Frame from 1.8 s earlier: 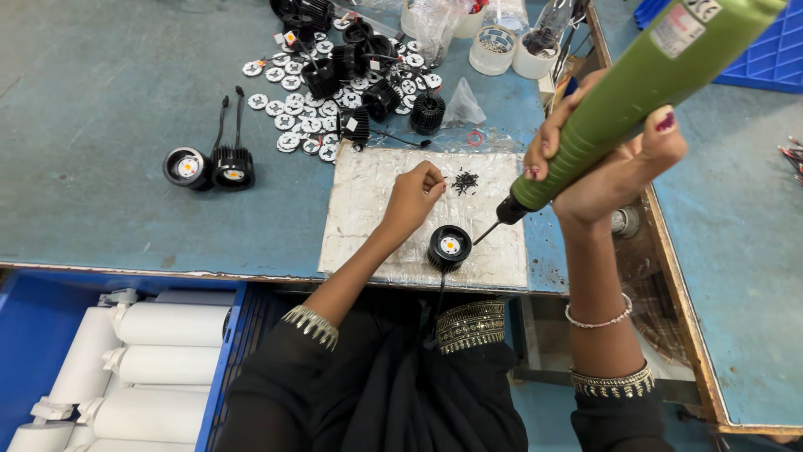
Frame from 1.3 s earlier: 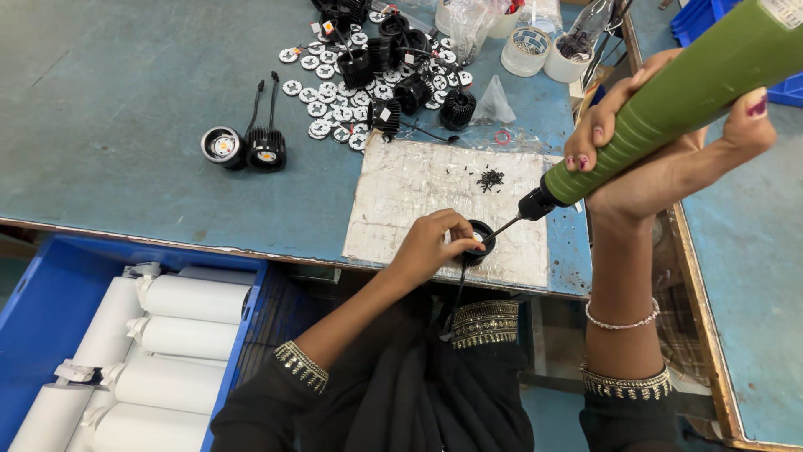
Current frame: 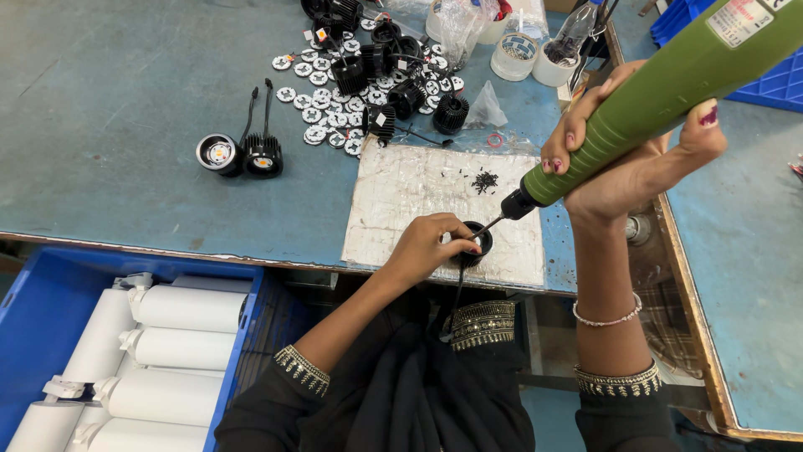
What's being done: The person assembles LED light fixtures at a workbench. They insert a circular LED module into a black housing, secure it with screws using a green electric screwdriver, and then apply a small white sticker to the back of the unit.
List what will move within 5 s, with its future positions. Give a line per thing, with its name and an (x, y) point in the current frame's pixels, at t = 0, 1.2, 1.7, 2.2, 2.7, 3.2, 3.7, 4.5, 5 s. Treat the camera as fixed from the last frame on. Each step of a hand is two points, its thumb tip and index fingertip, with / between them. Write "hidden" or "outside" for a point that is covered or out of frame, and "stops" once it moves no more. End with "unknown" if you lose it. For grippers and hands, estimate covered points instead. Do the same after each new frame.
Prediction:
green electric screwdriver: (640, 107) (639, 106) (640, 109) (584, 109) (576, 107) (575, 108) (571, 106) (580, 107) (582, 108)
left hand: (476, 248)/(471, 243) (471, 249)/(469, 246) (475, 247)/(472, 243) (440, 247)/(467, 231) (445, 264)/(461, 232) (485, 270)/(455, 219) (489, 268)/(473, 238) (487, 270)/(480, 242) unknown
right hand: (728, 140)/(598, 117) (734, 138)/(599, 117) (717, 131)/(594, 122) (614, 124)/(545, 108) (606, 121)/(540, 109) (600, 120)/(535, 111) (592, 123)/(530, 111) (606, 120)/(541, 112) (609, 122)/(543, 109)

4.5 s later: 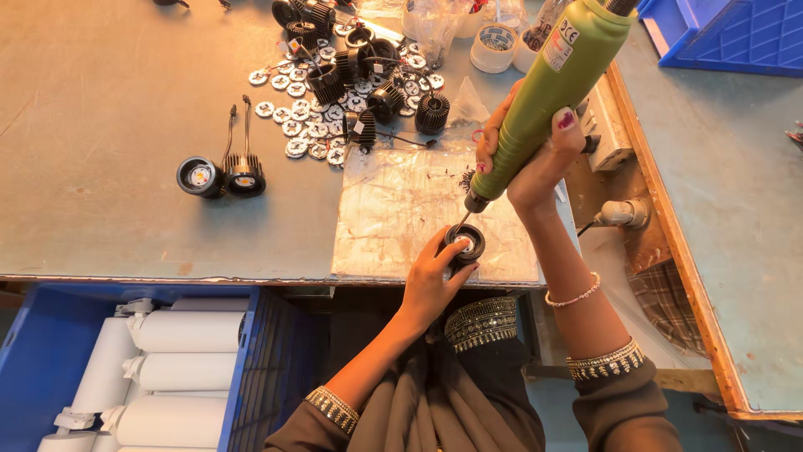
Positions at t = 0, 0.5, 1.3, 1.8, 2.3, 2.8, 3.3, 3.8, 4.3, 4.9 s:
green electric screwdriver: (546, 98) (548, 99) (541, 100) (529, 95) (532, 98) (583, 103) (584, 108) (586, 106) (593, 113) (593, 114)
right hand: (571, 110)/(510, 105) (574, 111)/(511, 103) (553, 116)/(508, 106) (477, 122)/(493, 120) (477, 126)/(492, 120) (526, 124)/(540, 119) (525, 132)/(538, 126) (526, 128)/(538, 126) (527, 138)/(541, 135) (527, 133)/(542, 131)

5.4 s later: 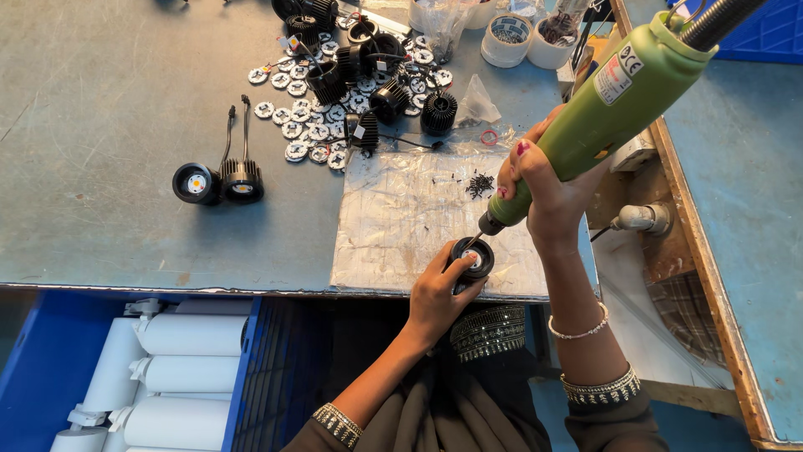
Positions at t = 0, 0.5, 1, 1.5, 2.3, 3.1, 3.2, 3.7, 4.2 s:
green electric screwdriver: (596, 119) (590, 111) (537, 84) (604, 164) (580, 173) (551, 202) (550, 227) outside outside
right hand: (524, 147)/(542, 137) (529, 161)/(543, 129) (490, 164)/(508, 138) (602, 185)/(620, 151) (572, 212)/(579, 184) (499, 232)/(527, 203) (495, 233)/(523, 204) (695, 180)/(701, 158) (721, 198)/(735, 149)

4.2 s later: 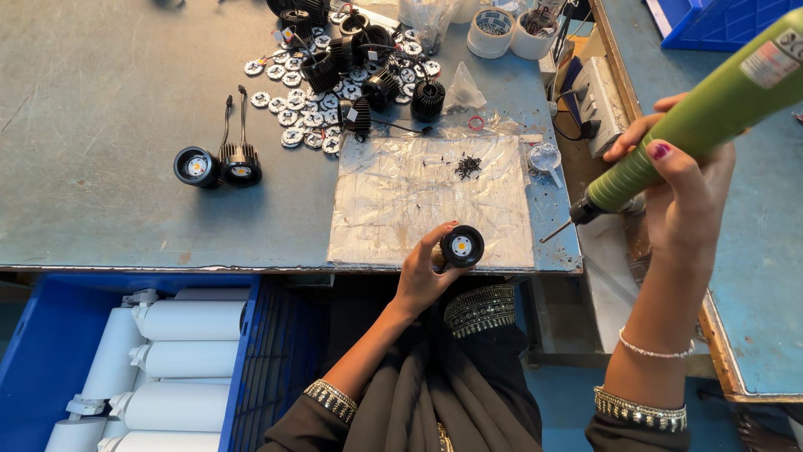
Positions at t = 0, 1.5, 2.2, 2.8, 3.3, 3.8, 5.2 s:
green electric screwdriver: (703, 119) (627, 37) stops
black LED light housing with cable: (459, 247) (447, 238) (449, 231) (365, 203) (434, 246) (443, 239) (444, 240)
left hand: (470, 267)/(450, 226) (405, 197)/(423, 178) (468, 256)/(432, 186) (389, 214)/(362, 162) (453, 255)/(450, 221) (449, 203)/(457, 185) (464, 191)/(475, 176)
right hand: (663, 145)/(674, 106) (435, 230)/(440, 195) (485, 213)/(481, 205) (478, 227)/(472, 223) (431, 237)/(421, 222) (441, 210)/(439, 187) (445, 224)/(452, 209)

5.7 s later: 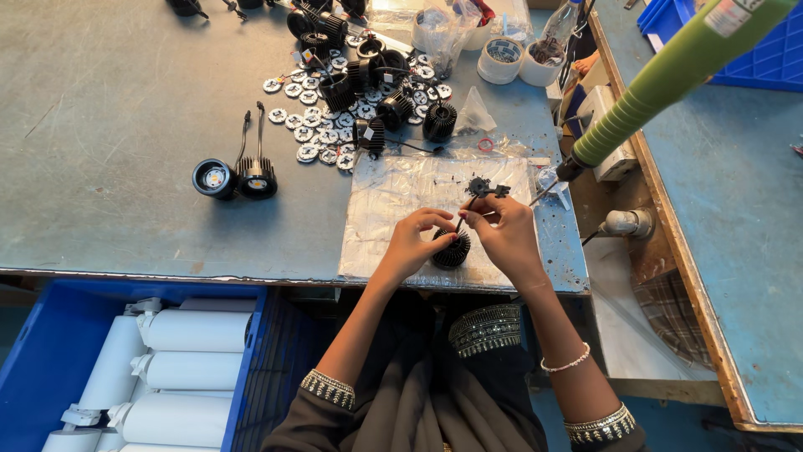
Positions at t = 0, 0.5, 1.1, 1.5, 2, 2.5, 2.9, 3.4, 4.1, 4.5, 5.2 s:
black LED light housing with cable: (450, 247) (448, 243) (425, 225) (316, 202) (310, 188) (312, 180) stops
left hand: (453, 238)/(452, 230) (450, 235)/(450, 224) (446, 235)/(429, 199) (334, 196)/(293, 173) (328, 187)/(287, 169) (325, 222)/(309, 209) (325, 227)/(325, 217) (326, 228)/(330, 219) (337, 220)/(339, 217) stops
right hand: (464, 212)/(464, 209) (466, 211)/(470, 210) (481, 223)/(478, 213) (479, 221)/(474, 215) (478, 223)/(473, 214) outside (509, 233)/(494, 231) (428, 297)/(427, 291) (395, 294)/(405, 289) (414, 306)/(419, 295) (418, 306)/(425, 303)

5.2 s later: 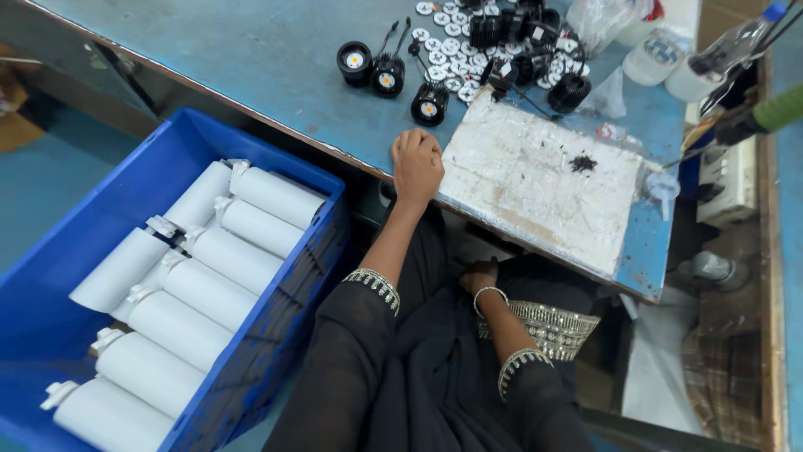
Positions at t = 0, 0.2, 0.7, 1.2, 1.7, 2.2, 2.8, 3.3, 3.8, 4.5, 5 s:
left hand: (434, 152)/(435, 153) (431, 156)/(432, 157) (431, 148)/(434, 149) (431, 148)/(435, 151) (486, 323)/(488, 320) (438, 289)/(436, 278) (427, 274)/(429, 258) (450, 244)/(454, 220) (481, 234)/(478, 217) (451, 278)/(445, 268) (428, 236)/(435, 232)
right hand: (462, 272)/(468, 273) (462, 271)/(456, 256) (433, 285)/(439, 280) (567, 246)/(550, 251) (579, 209)/(571, 220) (579, 219)/(574, 232) (587, 217)/(580, 232) (591, 216)/(584, 233) (578, 220)/(572, 236) (587, 224)/(581, 241) (586, 230)/(582, 248)

